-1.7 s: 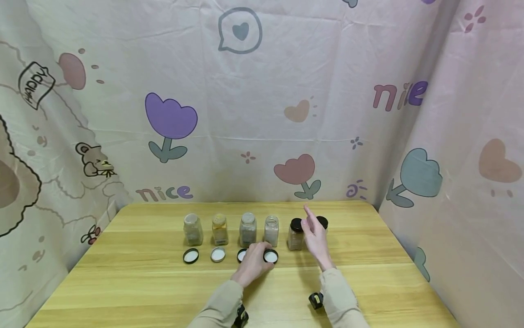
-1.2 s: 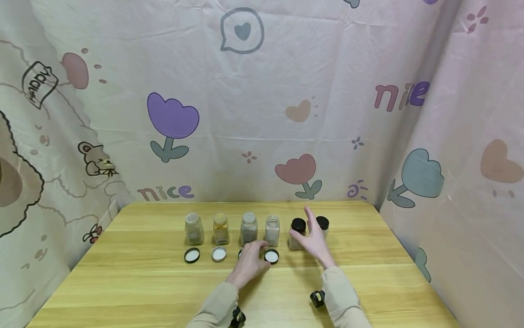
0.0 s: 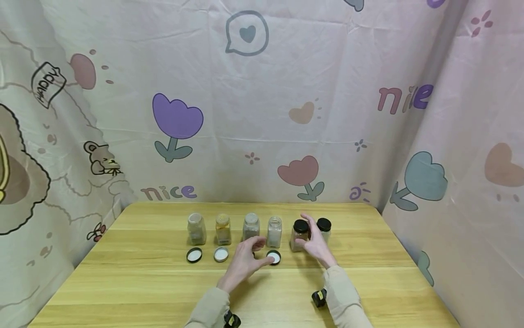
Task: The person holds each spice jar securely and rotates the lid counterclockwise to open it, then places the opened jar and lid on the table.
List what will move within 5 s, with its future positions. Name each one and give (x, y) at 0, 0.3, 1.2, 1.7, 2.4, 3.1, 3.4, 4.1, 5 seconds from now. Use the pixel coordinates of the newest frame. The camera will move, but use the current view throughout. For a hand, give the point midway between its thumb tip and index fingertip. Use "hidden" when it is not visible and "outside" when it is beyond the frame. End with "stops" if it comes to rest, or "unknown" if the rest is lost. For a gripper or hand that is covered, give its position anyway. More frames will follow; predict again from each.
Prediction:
glass jar of reddish-brown spice: (299, 239) (300, 240) (299, 253) (292, 262) (272, 268) (266, 267) stops
black lid of the reddish-brown spice jar: (300, 226) (301, 227) (302, 240) (293, 248) (274, 254) (266, 251) stops
right hand: (294, 230) (296, 232) (293, 246) (286, 259) (265, 264) (260, 262) stops

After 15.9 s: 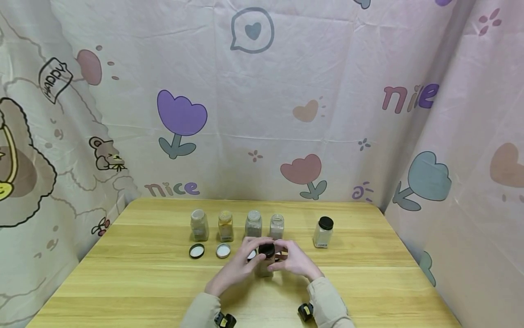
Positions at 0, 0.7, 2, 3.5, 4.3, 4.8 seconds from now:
glass jar of reddish-brown spice: (265, 264) (266, 264) (288, 254) (298, 234) stops
black lid of the reddish-brown spice jar: (266, 248) (262, 244) (258, 245) (261, 252) (282, 252) (296, 256)
left hand: (265, 251) (262, 242) (258, 247) (261, 256) (280, 256) (293, 259)
right hand: (260, 262) (261, 263) (284, 258) (299, 232) (328, 217) (334, 219)

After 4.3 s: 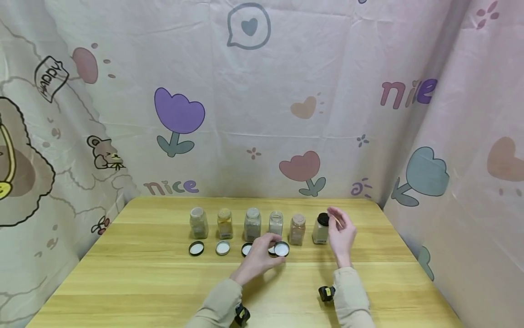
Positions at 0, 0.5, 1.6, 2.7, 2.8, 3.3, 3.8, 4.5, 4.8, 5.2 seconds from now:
black lid of the reddish-brown spice jar: (281, 249) (295, 252) stops
glass jar of pale spice: (320, 232) (320, 232) (320, 232) (320, 232) (320, 232) (320, 232) (321, 231) (324, 238) (324, 242) (324, 248)
black lid of the pale spice jar: (324, 219) (324, 219) (324, 219) (324, 219) (324, 219) (324, 219) (325, 219) (327, 225) (327, 229) (328, 235)
left hand: (279, 252) (292, 255) (293, 255) (259, 243) stops
right hand: (326, 214) (332, 215) (327, 218) (322, 220) (321, 221) (320, 221) (319, 223) (319, 230) (319, 234) (319, 240)

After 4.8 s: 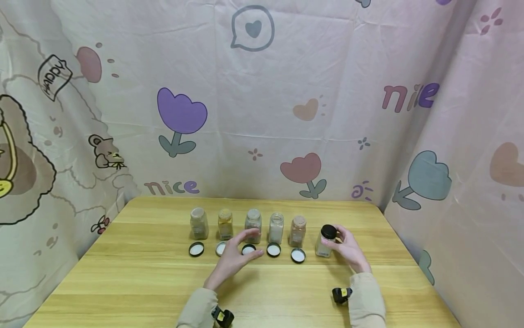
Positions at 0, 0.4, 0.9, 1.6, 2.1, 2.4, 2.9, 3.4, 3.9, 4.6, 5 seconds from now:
glass jar of pale spice: (325, 244) (325, 250) (322, 257) (308, 264) (294, 264) (282, 262) (271, 259) (267, 260) stops
black lid of the pale spice jar: (328, 231) (329, 237) (326, 244) (311, 249) (296, 249) (284, 247) (273, 245) (268, 245) stops
right hand: (320, 236) (320, 243) (317, 253) (303, 260) (288, 259) (274, 256) (264, 255) (260, 257) stops

